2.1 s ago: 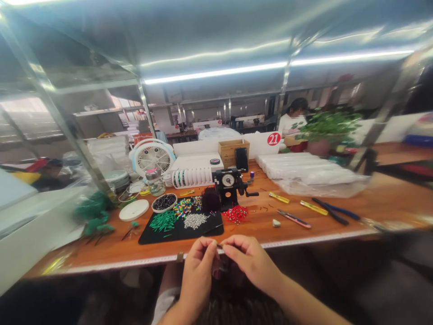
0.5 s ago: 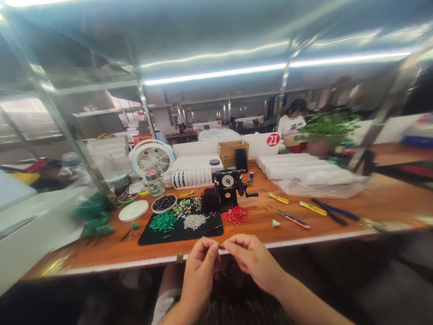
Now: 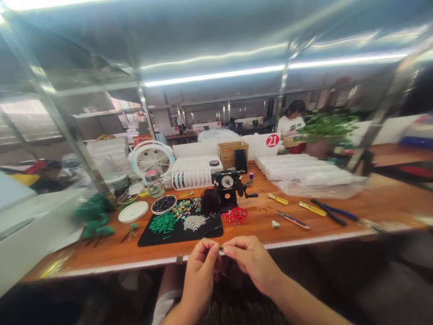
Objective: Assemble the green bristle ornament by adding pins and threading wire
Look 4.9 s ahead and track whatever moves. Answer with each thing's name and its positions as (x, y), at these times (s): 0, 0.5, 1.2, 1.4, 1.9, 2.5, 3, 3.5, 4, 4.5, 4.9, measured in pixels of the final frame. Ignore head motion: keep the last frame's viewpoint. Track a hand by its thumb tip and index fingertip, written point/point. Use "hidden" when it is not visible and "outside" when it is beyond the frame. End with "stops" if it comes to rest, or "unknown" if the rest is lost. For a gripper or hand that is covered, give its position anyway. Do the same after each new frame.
right hand: (222, 248)/(222, 258) (224, 247)/(229, 254) (225, 243)/(229, 253) (225, 244)/(229, 252) (225, 242)/(227, 252) (222, 249)/(228, 257) stops

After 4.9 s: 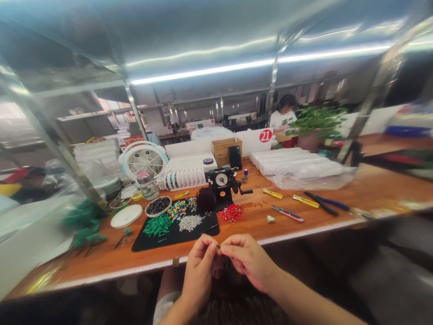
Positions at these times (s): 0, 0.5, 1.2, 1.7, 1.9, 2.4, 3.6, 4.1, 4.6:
small green bristle ornament with wire: (219, 248) (215, 248) (216, 249) (218, 256) (217, 255) (214, 262) hidden (214, 255) (203, 256)
blue-handled pliers: (325, 203) (325, 203) (325, 203) (325, 203) (325, 203) (325, 203) (325, 203) (324, 199) (328, 194)
left hand: (216, 243)/(215, 250) (213, 242)/(211, 249) (218, 247)/(216, 258) (216, 256)/(216, 270) (217, 254)/(214, 272) (213, 254)/(211, 275) unknown
right hand: (220, 247)/(222, 256) (219, 248)/(222, 261) (216, 250)/(218, 261) (220, 257)/(226, 267) (219, 255)/(227, 270) (217, 266)/(219, 269) (262, 220)/(260, 216) (325, 202)/(336, 205) (328, 196)/(332, 206)

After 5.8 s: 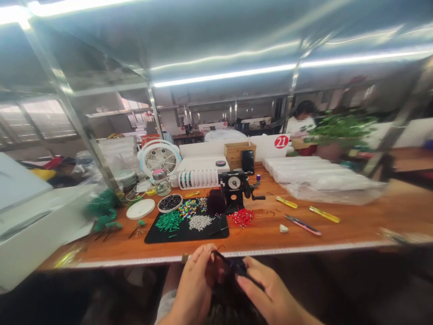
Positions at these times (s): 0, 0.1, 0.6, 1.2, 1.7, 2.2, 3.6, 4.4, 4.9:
small green bristle ornament with wire: (213, 253) (214, 253) (211, 255) (207, 249) (212, 253) (223, 262) (211, 252) (213, 260) (212, 260)
blue-handled pliers: (235, 267) (234, 268) (234, 270) (240, 257) (241, 254) (237, 257) (240, 262) (234, 266) (234, 265)
left hand: (215, 247)/(216, 252) (214, 248)/(216, 250) (209, 248)/(210, 245) (207, 247)/(210, 247) (211, 251)/(214, 254) (224, 255)/(233, 257) (209, 248)/(212, 262) (216, 254)/(218, 269) (216, 255)/(215, 272)
right hand: (240, 278)/(228, 280) (241, 280)/(233, 290) (245, 283)/(245, 302) (246, 266)/(238, 275) (245, 260)/(251, 284) (227, 274)/(230, 278) (245, 273)/(255, 294) (239, 275)/(225, 277) (240, 274)/(228, 278)

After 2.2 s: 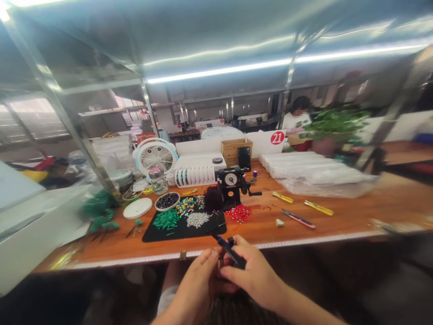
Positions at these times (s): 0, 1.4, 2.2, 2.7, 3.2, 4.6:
small green bristle ornament with wire: (220, 258) (208, 248) (210, 256) (209, 256) (213, 251) (227, 272)
blue-handled pliers: (232, 253) (235, 257) (228, 261) (228, 261) (241, 252) (344, 212)
left hand: (221, 251)/(230, 252) (206, 245)/(209, 258) (213, 250)/(215, 265) (212, 251)/(212, 268) (214, 246)/(216, 263) (224, 267)/(220, 287)
right hand: (224, 269)/(227, 273) (242, 268)/(251, 288) (235, 270)/(222, 273) (237, 269)/(225, 273) (245, 262)/(238, 276) (228, 279)/(233, 282)

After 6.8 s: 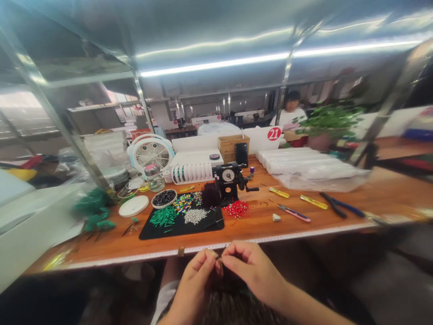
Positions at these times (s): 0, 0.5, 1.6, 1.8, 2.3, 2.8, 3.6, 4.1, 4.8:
left hand: (217, 255)/(217, 273) (222, 263)/(227, 264) (220, 265)/(217, 266) (220, 265)/(218, 269) (221, 254)/(216, 262) (222, 262)/(218, 268) (219, 262)/(214, 265) (213, 262)/(214, 272) (219, 268)/(214, 274)
right hand: (222, 258)/(225, 270) (226, 259)/(228, 273) (228, 259)/(232, 269) (227, 256)/(232, 266) (226, 251)/(231, 260) (226, 256)/(229, 266) (225, 254)/(228, 264) (227, 258)/(228, 267) (223, 259)/(228, 267)

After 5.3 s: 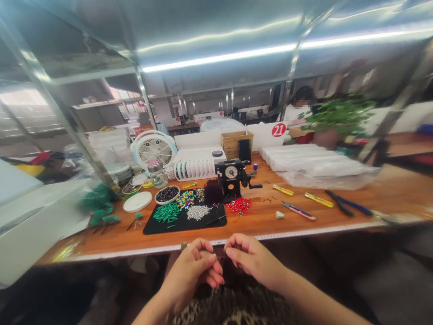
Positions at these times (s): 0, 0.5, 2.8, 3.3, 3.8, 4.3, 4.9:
small green bristle ornament with wire: (220, 255) (224, 251) (233, 230) (224, 236) (233, 230) (248, 211) (262, 193)
blue-handled pliers: (346, 203) (346, 203) (328, 194) (247, 247) (297, 201) (349, 189) (349, 189)
pink-handled thread snips: (298, 210) (298, 210) (298, 210) (298, 210) (290, 203) (284, 198) (278, 207)
left hand: (219, 254)/(212, 251) (225, 252)/(222, 256) (236, 225)/(234, 234) (225, 231)/(227, 241) (234, 225)/(235, 228) unknown
right hand: (226, 251)/(228, 256) (228, 242)/(231, 252) (316, 200)/(320, 207) (248, 255)/(243, 268) (291, 208)/(291, 217) (299, 193)/(300, 194) (280, 196)/(271, 215)

